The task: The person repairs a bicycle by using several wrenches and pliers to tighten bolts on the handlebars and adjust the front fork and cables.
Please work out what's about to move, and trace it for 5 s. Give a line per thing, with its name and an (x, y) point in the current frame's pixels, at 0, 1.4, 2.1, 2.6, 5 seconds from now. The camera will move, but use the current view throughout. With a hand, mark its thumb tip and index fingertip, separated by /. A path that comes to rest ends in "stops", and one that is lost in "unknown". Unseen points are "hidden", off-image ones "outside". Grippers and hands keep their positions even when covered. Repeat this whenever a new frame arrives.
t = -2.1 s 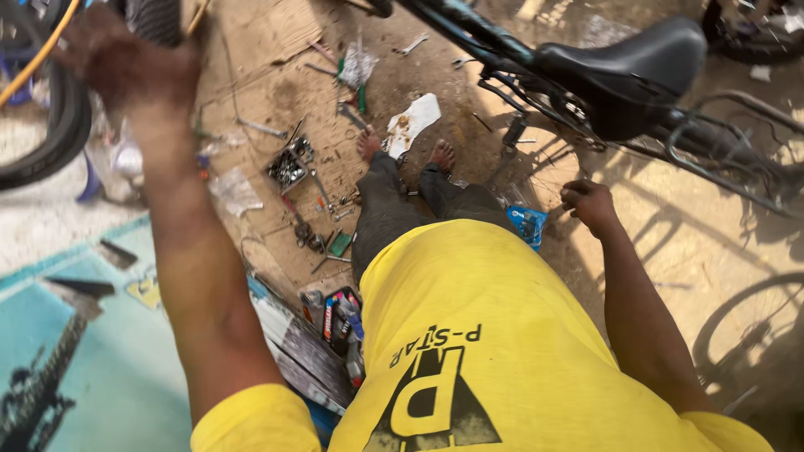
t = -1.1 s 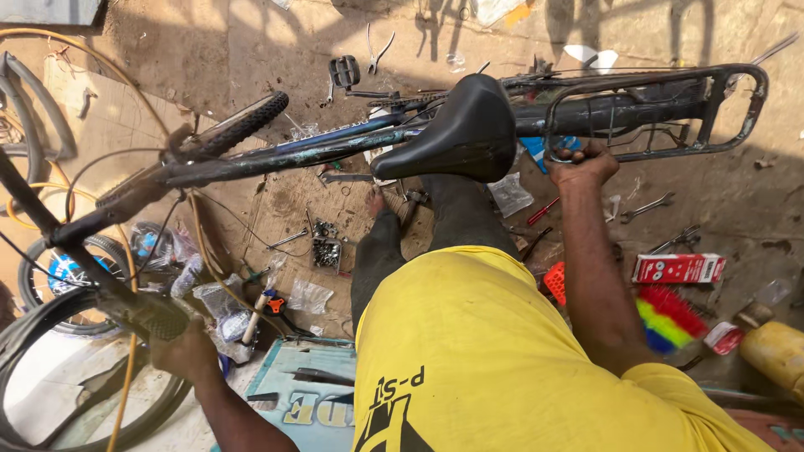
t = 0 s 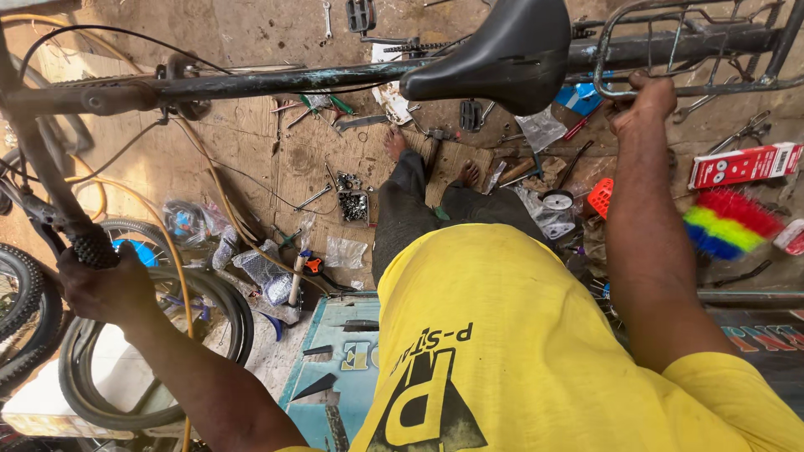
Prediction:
black bicycle with rear rack: (352, 78) (321, 53) (285, 98) (338, 102) (428, 132)
left hand: (122, 264)/(82, 258) (558, 51)/outside outside outside unknown
right hand: (638, 81)/(635, 74) (630, 283)/(628, 283) outside outside outside

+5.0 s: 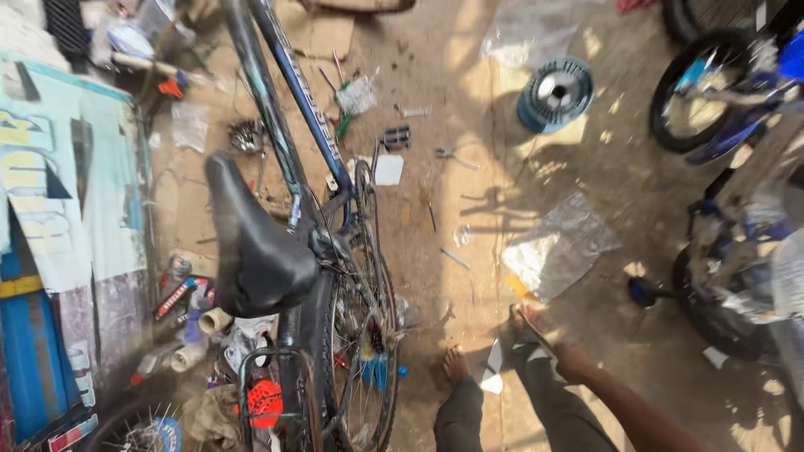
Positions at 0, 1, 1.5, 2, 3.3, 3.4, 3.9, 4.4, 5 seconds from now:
black bicycle with rear rack: (289, 169) (286, 102) outside outside outside outside outside outside outside
large open-ended wrench: (538, 334) (482, 46) outside outside outside outside outside outside outside
right hand: (553, 356)/(547, 348) (479, 61)/(488, 68) outside outside outside outside outside outside outside

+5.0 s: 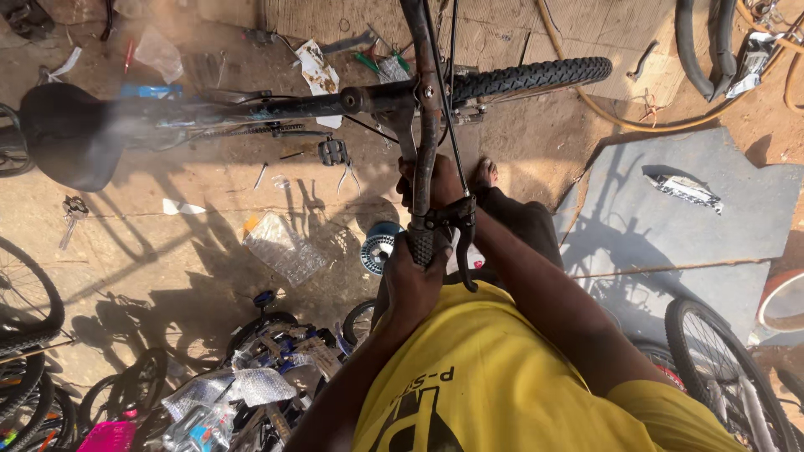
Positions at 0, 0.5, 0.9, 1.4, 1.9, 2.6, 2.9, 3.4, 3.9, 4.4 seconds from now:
black bicycle with rear rack: (239, 113) (250, 102) (247, 95) (253, 99) (238, 102) (245, 135) (238, 129) (265, 136) (278, 135) (256, 135)
large open-ended wrench: (408, 148) (410, 173) (428, 172) (450, 171) (471, 170) (443, 153) (448, 139) (480, 113) (444, 148) (437, 149)
left hand: (450, 254)/(426, 240) (438, 255)/(403, 242) (437, 281)/(414, 272) (415, 284)/(401, 271) (445, 266)/(425, 257) (518, 231)/(498, 216) (512, 222)/(476, 201) (517, 225)/(494, 226) (510, 228)/(484, 205) (507, 229)/(484, 209)
right hand: (402, 176)/(403, 184) (418, 181)/(403, 199) (426, 215)/(420, 238) (474, 218)/(464, 223) (476, 193)/(469, 193) (450, 173)/(443, 183) (456, 172)/(450, 178) (502, 127)/(505, 139) (457, 196)/(455, 199) (445, 176)/(440, 184)

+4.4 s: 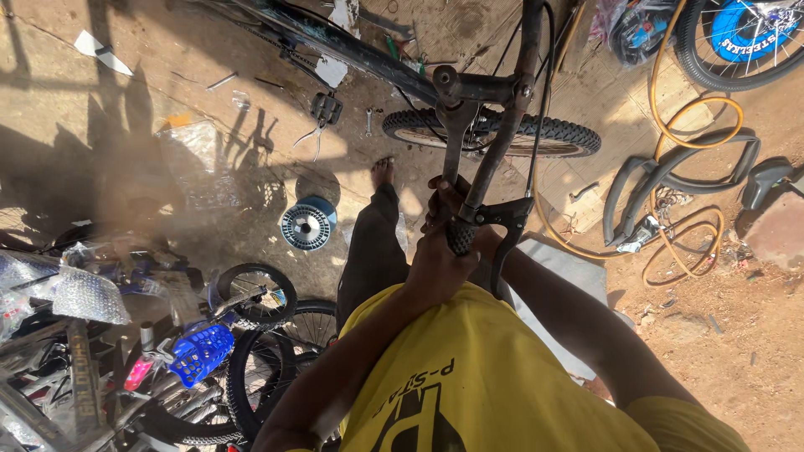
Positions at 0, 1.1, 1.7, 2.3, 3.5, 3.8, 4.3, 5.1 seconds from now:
black bicycle with rear rack: (314, 31) (330, 18) (316, 8) (347, 17) (390, 37) (408, 40) (385, 21) (284, 10)
large open-ended wrench: (452, 153) (441, 161) (507, 197) (458, 164) (492, 145) (482, 148) (484, 201) (323, 166)
left hand: (475, 249)/(463, 224) (450, 255)/(436, 236) (443, 248)/(428, 241) (467, 257)/(454, 239) (520, 253)/(510, 243) (542, 244)/(529, 222) (591, 213)/(575, 210) (325, 172)/(332, 173)
right hand: (446, 179)/(435, 183) (446, 182)/(417, 203) (487, 162)/(481, 191) (449, 200)/(444, 194) (486, 163)/(484, 168) (479, 169)/(473, 176) (492, 208)/(483, 205) (365, 162)/(364, 162)

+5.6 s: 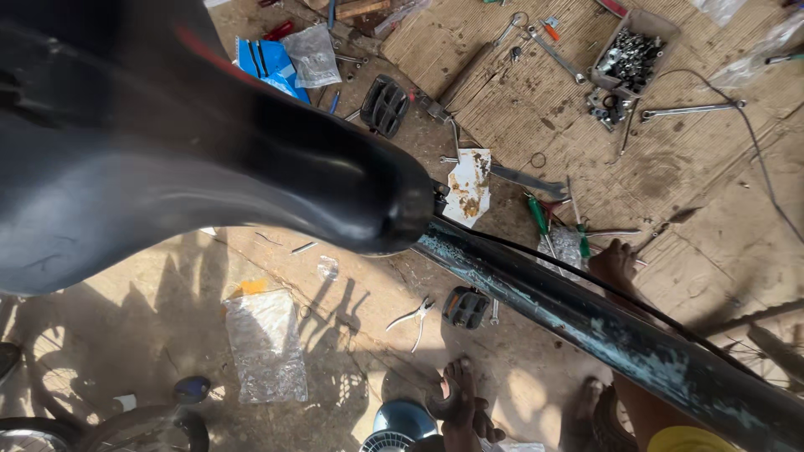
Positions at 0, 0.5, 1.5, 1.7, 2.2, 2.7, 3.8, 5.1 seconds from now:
black bicycle with rear rack: (515, 282) (515, 282) (515, 282) (515, 282) (515, 282) (515, 282) (733, 432) outside
red-handled slip-joint pliers: (603, 236) (622, 287) hidden hidden hidden hidden hidden hidden
small clear plastic bag: (562, 249) (545, 254) hidden hidden hidden hidden hidden hidden
right hand: (590, 256)/(608, 245) (539, 272)/(547, 277) unknown

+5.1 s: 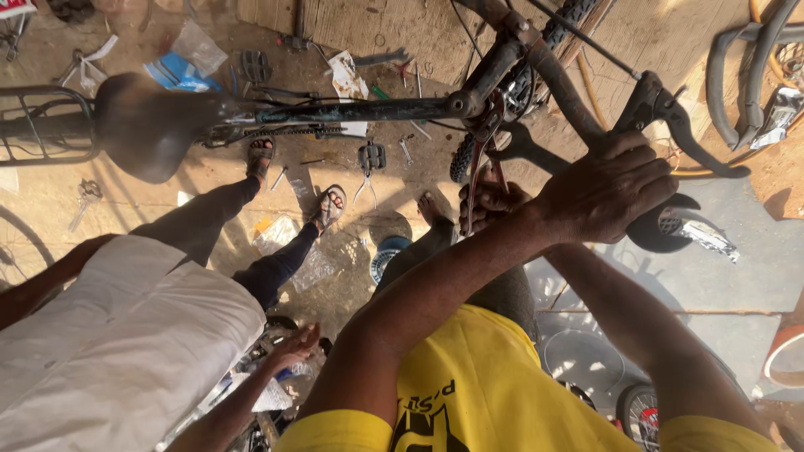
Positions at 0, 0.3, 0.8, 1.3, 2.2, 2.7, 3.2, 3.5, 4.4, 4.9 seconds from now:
black bicycle with rear rack: (314, 113) (315, 122) (324, 121) (314, 139) (331, 169) (374, 178) (366, 192) (339, 147) stops
large open-ended wrench: (584, 182) (578, 184) (574, 190) (635, 199) (655, 171) (632, 188) (611, 194) (486, 199) (478, 221) (512, 209)
red-handled slip-joint pliers: (482, 157) (470, 159) (475, 158) (474, 172) (641, 235) outside (787, 141) (651, 204) (527, 204) (506, 237)
left hand: (648, 202)/(660, 197) (650, 210)/(662, 191) (619, 215)/(650, 199) (666, 212)/(672, 188) (698, 179)/(663, 174) (678, 185)/(657, 178) (643, 187)/(642, 178) (494, 176)/(505, 181) (483, 214)/(490, 209) (530, 226)/(532, 206)
right hand: (482, 203)/(465, 200) (480, 195)/(458, 196) (493, 186)/(448, 199) (463, 226)/(459, 216) (633, 259)/(638, 258) outside outside (642, 221)/(636, 222) (537, 252)/(534, 223) (536, 237)/(521, 238)

